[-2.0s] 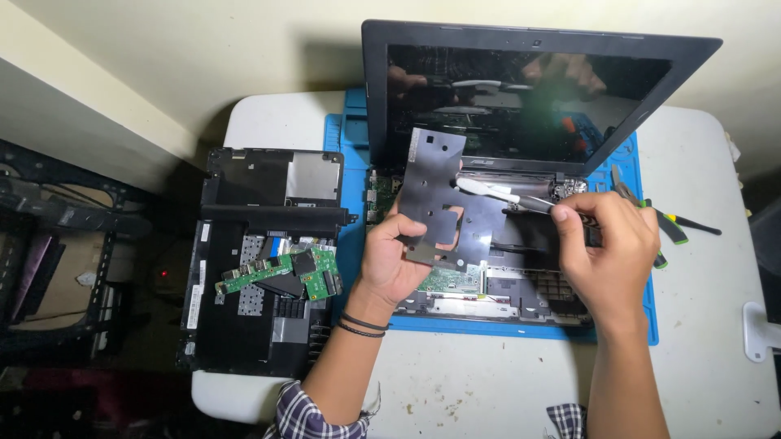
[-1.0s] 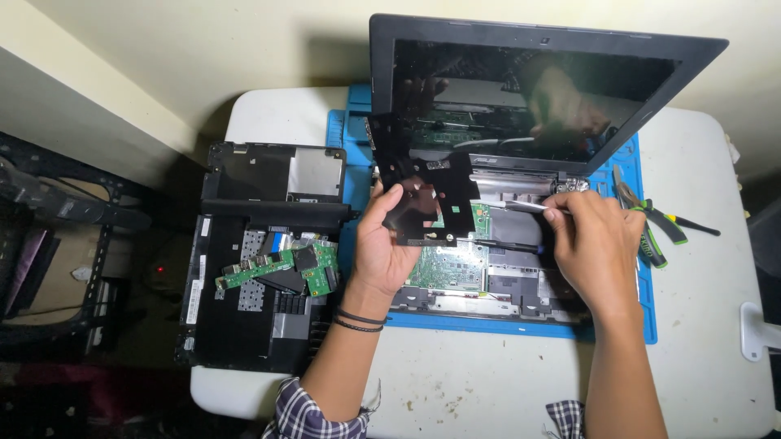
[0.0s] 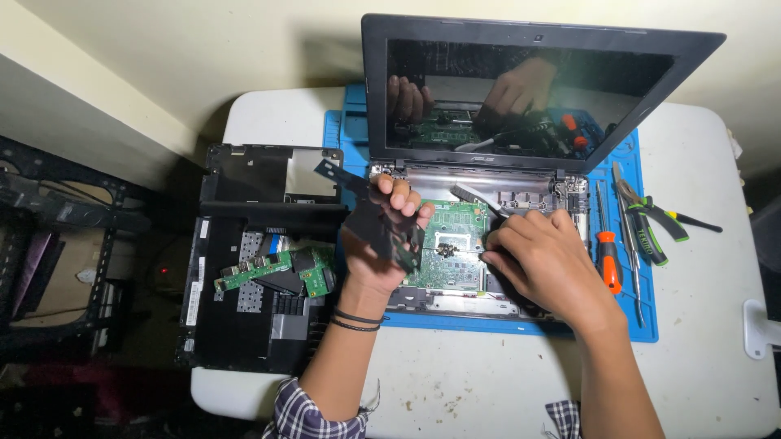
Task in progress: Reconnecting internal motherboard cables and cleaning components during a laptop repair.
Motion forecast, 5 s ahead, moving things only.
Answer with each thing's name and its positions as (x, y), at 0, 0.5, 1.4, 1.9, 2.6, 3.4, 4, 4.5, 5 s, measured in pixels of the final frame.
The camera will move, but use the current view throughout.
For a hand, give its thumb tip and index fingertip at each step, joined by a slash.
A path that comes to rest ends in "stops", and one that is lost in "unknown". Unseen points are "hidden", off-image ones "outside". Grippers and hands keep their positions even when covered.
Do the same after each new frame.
black metal heat sink plate: (378, 219) (371, 232) (436, 225) (432, 233) (431, 237) (430, 238) (437, 239) (454, 248) (454, 248)
black precision screwdriver with blue cap: (478, 254) (533, 216) (560, 235) (560, 235) (560, 235) (560, 235) (560, 235) (560, 235) (525, 211)
left hand: (376, 189)/(381, 190) (309, 202)/(385, 202) (437, 215)/(447, 163) (403, 186)/(410, 174) (392, 186)/(416, 181) (399, 191)/(418, 188) (426, 213)/(433, 205) (439, 223)/(443, 212) (448, 226)/(448, 217)
right hand: (485, 255)/(493, 252) (553, 222)/(559, 225) (491, 226)/(488, 212) (482, 225)/(481, 217) (484, 223)/(479, 214) (476, 227)/(479, 214) (480, 225)/(479, 206) (484, 225)/(478, 212) (525, 211)/(526, 206)

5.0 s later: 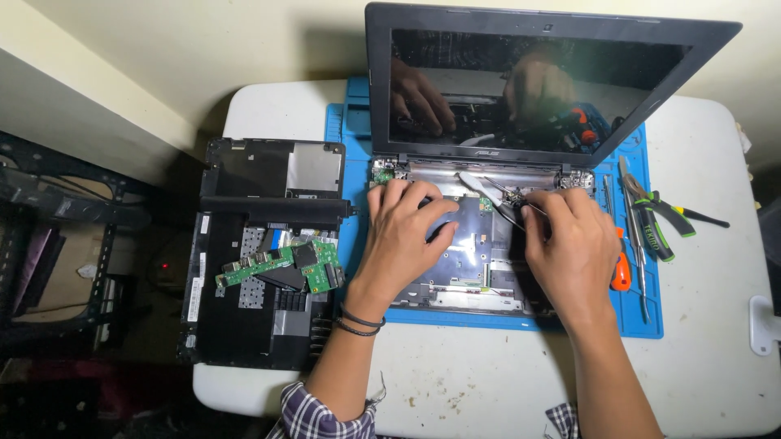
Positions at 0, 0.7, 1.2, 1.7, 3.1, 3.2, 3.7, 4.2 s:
black precision screwdriver with blue cap: (532, 207) (506, 213) (510, 218) (547, 214) (543, 205) (544, 206) (539, 212) (529, 226)
left hand: (452, 223)/(452, 213) (473, 219)/(468, 180) (474, 221)/(476, 206) (456, 206)/(468, 195) (466, 210)/(470, 198) (469, 210)/(473, 202) (465, 208)/(466, 201) (459, 208)/(462, 210)
right hand: (531, 207)/(532, 202) (529, 212)/(510, 211) (519, 212)/(508, 211) (557, 207)/(581, 202) (566, 201)/(563, 198) (569, 201)/(565, 201) (559, 210)/(560, 210) (529, 229)/(541, 228)

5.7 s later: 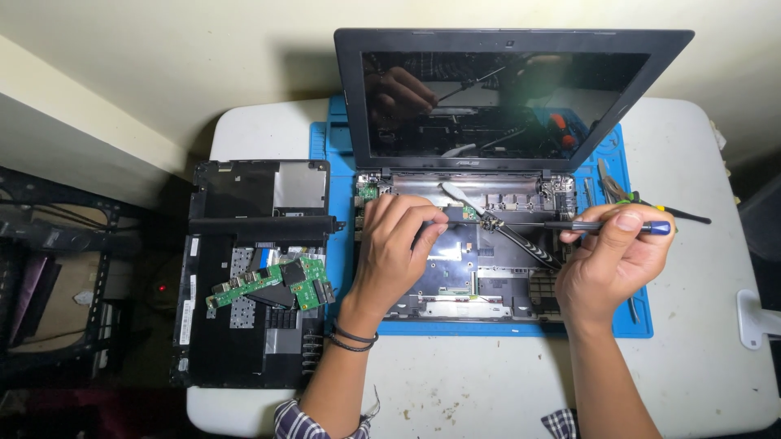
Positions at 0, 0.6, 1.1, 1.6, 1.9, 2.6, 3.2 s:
black precision screwdriver with blue cap: (567, 226) (569, 228) (575, 263) (560, 274) (554, 276) (524, 240) (515, 241)
left hand: (445, 222)/(441, 221) (449, 227)/(446, 228) (432, 243)/(449, 211) (435, 240)/(450, 230) (434, 242)/(451, 233) (460, 266)/(471, 268) (460, 272)/(466, 279)
right hand: (629, 211)/(621, 221) (636, 215)/(622, 225) (639, 243)/(615, 255) (602, 261)/(583, 281) (594, 270)/(579, 284) (530, 236)/(572, 179) (549, 229)/(544, 197)

